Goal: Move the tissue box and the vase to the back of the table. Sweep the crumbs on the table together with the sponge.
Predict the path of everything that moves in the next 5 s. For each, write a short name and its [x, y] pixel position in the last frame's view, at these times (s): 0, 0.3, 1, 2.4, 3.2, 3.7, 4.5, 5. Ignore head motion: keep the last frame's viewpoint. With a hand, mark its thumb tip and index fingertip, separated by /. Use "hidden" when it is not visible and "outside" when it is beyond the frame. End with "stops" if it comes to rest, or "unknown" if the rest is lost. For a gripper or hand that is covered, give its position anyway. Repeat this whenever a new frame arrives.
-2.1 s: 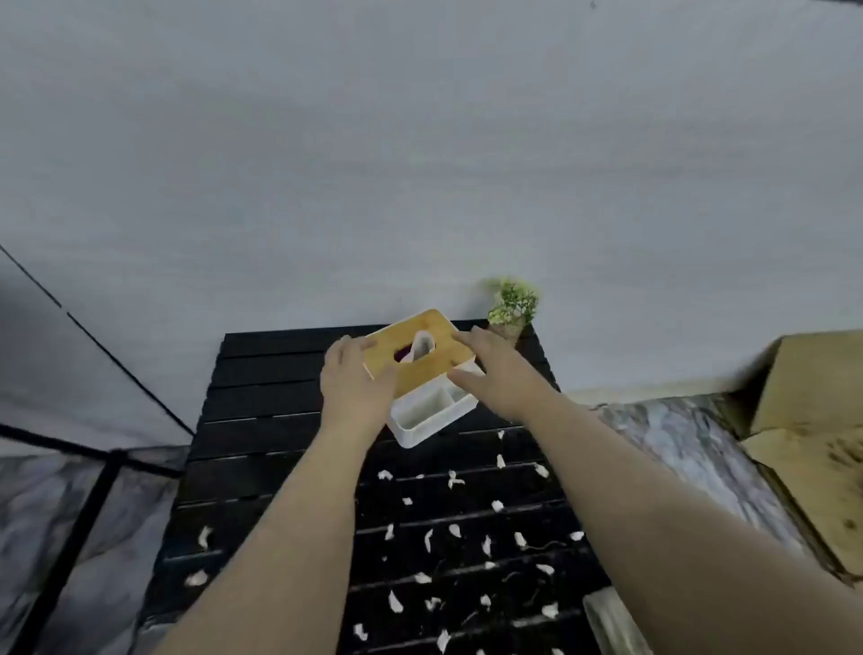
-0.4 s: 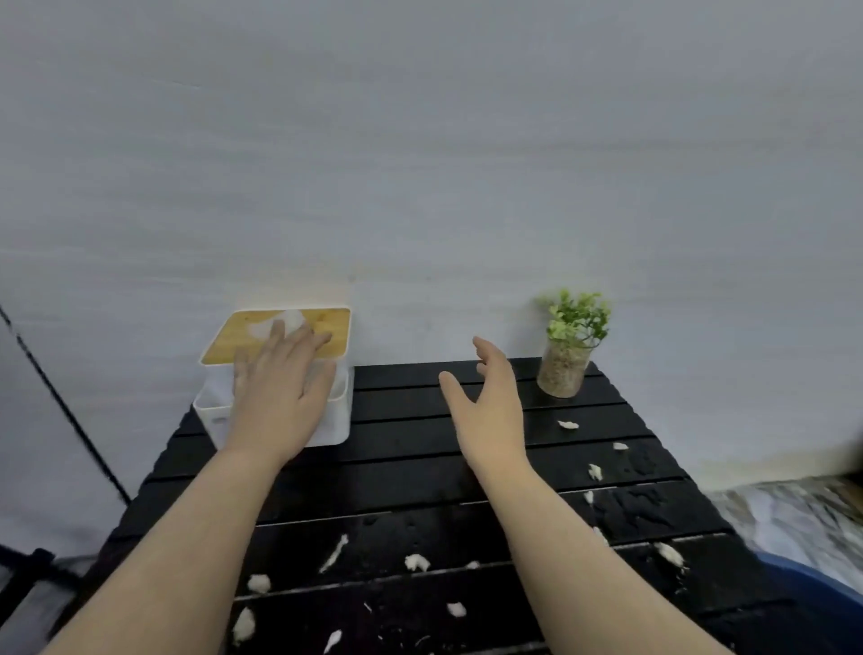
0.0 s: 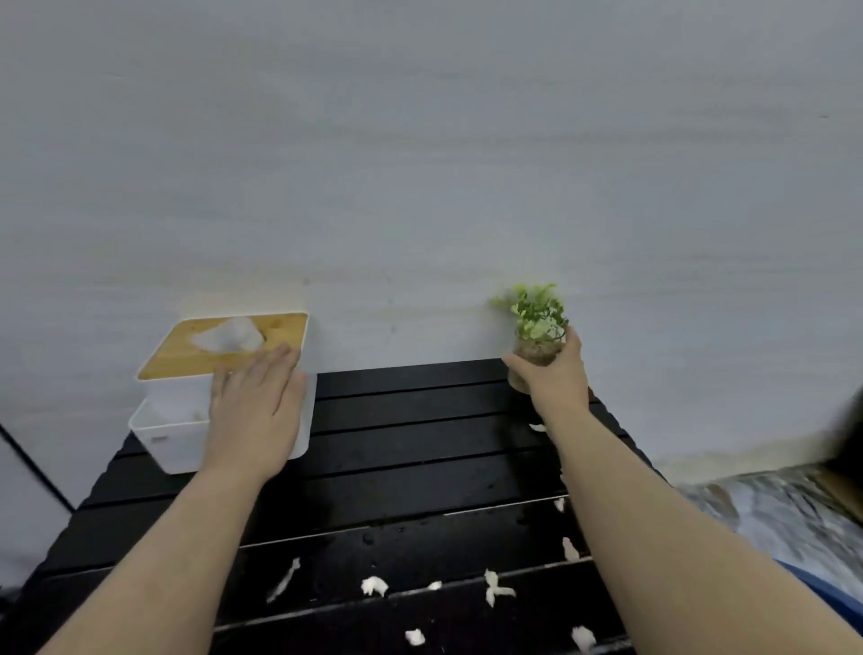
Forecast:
small vase with green plant: [537, 338] [514, 337] [360, 361] stops
pale crumbs: [465, 592] [465, 592] [465, 592] [465, 592] outside outside outside outside
left hand: [298, 374]/[297, 348] [295, 374]/[296, 346] [295, 373]/[290, 337] outside unknown
right hand: [504, 353]/[563, 326] [491, 356]/[526, 341] [362, 385]/[411, 336] outside unknown

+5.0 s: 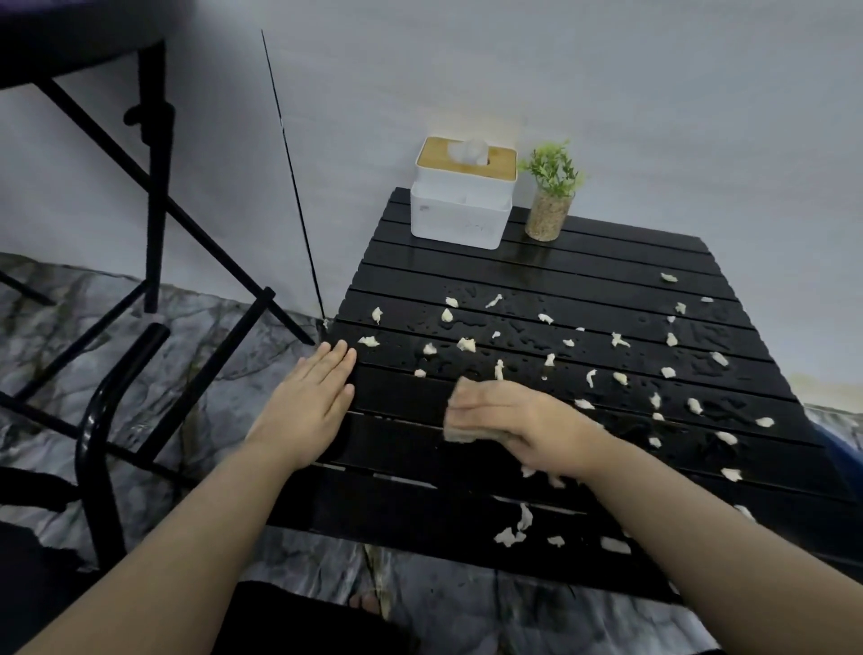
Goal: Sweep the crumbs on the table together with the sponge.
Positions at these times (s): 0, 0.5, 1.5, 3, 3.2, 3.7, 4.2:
grey sponge: [469, 427] [360, 309] [502, 372] [512, 478] [501, 515] [493, 508] [553, 415]
pale crumbs: [587, 385] [596, 383] [578, 437] [616, 436] [637, 455] [690, 441] [690, 441]
left hand: [354, 379]/[351, 342] [345, 356]/[340, 322] [396, 353]/[393, 314] [432, 399]/[427, 359] [433, 432]/[423, 387] [433, 431]/[423, 386] [435, 400]/[428, 361]
right hand: [488, 422]/[451, 419] [382, 309]/[355, 305] [525, 366]/[480, 363] [527, 505]/[493, 462] [475, 565]/[462, 523] [513, 551]/[470, 512] [563, 448]/[534, 412]

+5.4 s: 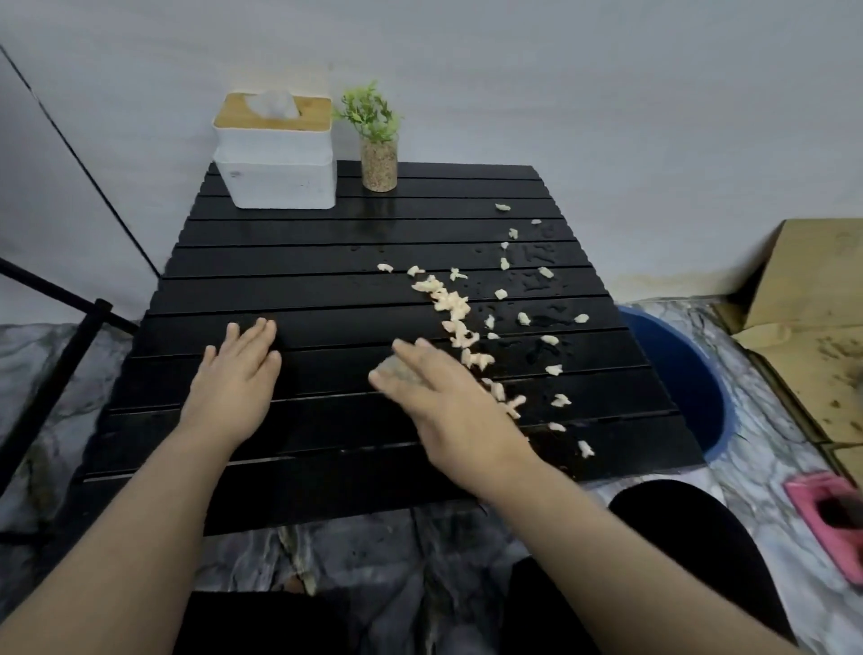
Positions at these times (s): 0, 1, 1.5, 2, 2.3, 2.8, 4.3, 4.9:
grey sponge: [401, 373] [478, 355] [543, 377] [534, 406] [512, 323] [485, 300] [416, 284] [489, 386]
pale crumbs: [475, 335] [482, 319] [492, 319] [495, 317] [486, 310] [494, 304] [538, 314] [538, 314]
left hand: [276, 350]/[270, 317] [388, 386]/[376, 343] [447, 371]/[429, 331] [448, 368]/[430, 327] [375, 303]/[375, 288] [355, 297]/[343, 266] [372, 278]/[365, 253] [429, 318]/[419, 287]
right hand: [419, 397]/[380, 372] [487, 385]/[461, 366] [562, 394]/[528, 381] [535, 434]/[508, 402] [513, 347]/[500, 318] [490, 324]/[470, 299] [413, 304]/[401, 272] [489, 415]/[468, 383]

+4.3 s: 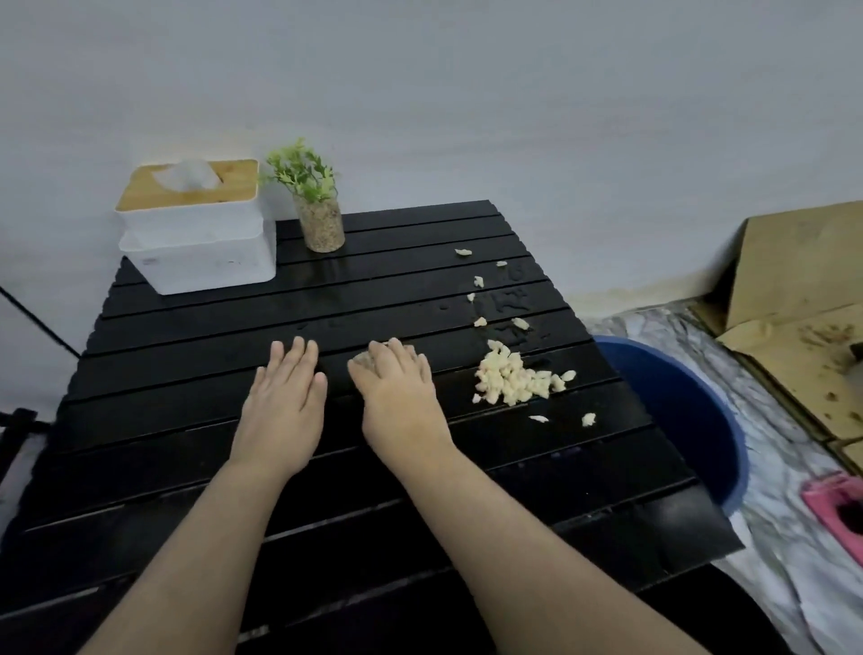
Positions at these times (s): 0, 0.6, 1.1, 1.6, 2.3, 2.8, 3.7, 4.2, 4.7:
grey sponge: [374, 365] [474, 495] [496, 506] [582, 479] [475, 206] [483, 307] [501, 243] [504, 272] [517, 297]
left hand: [320, 368]/[310, 335] [393, 406]/[378, 367] [394, 407]/[379, 366] [435, 382]/[418, 343] [426, 308]/[407, 278] stops
right hand: [374, 390]/[354, 352] [478, 537]/[448, 491] [528, 534]/[479, 509] [593, 517]/[557, 484] [474, 215]/[468, 191] [490, 305]/[465, 287] [503, 249]/[495, 226] [503, 275]/[485, 255] [511, 295]/[490, 275]

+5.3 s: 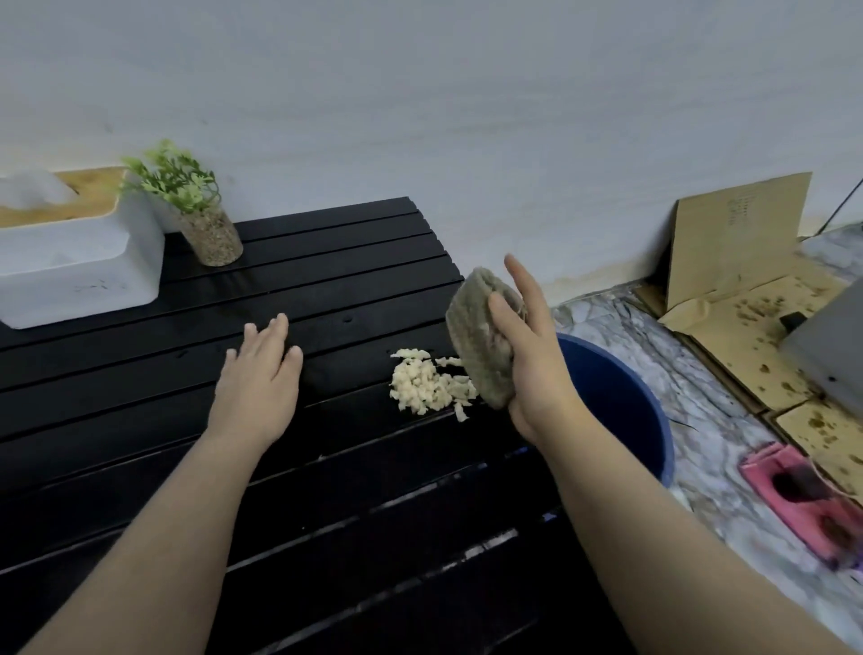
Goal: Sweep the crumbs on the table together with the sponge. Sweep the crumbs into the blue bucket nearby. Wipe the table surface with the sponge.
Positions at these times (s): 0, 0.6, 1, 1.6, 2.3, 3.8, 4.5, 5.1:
grey sponge: [483, 336] [359, 356] [488, 325] [529, 348] [543, 315] [592, 352] [373, 585] [421, 516]
pale crumbs: [426, 385] [443, 381] [545, 387] hidden hidden hidden hidden hidden
left hand: [292, 344]/[282, 311] [244, 406]/[232, 368] [379, 387]/[365, 347] [379, 386]/[365, 345] [379, 385]/[366, 344] [354, 388]/[350, 352] outside/[168, 597] outside
right hand: [489, 298]/[505, 254] [358, 373]/[335, 322] [488, 341]/[465, 293] [542, 374]/[519, 335] [538, 314]/[527, 292] [597, 359]/[575, 335] [379, 623]/[359, 555] [405, 554]/[407, 493]

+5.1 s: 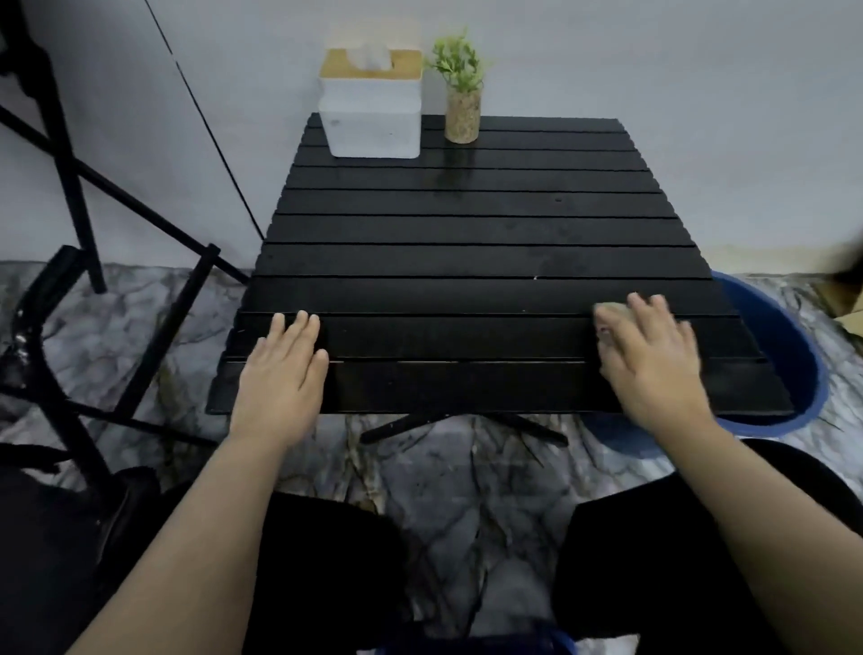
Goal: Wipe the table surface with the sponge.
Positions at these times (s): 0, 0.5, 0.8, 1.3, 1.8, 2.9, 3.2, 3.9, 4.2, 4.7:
grey sponge: [616, 321] [493, 318] [355, 347] [419, 224] [401, 202] [575, 259] [659, 239] [625, 177] [550, 241] [472, 237]
left hand: [321, 345]/[311, 310] [301, 349]/[294, 311] [283, 343]/[277, 306] [299, 280]/[293, 247] [313, 246]/[310, 217] [483, 239]/[479, 210] [573, 248]/[572, 221] [550, 217]/[546, 192] [488, 194]/[483, 172] [415, 184]/[415, 160]
right hand: [604, 335]/[602, 311] [490, 337]/[487, 313] [349, 379]/[345, 346] [409, 238]/[410, 209] [399, 211]/[396, 197] [570, 267]/[560, 232] [667, 243]/[658, 217] [626, 175]/[620, 156] [565, 257]/[538, 241] [482, 237]/[458, 222]

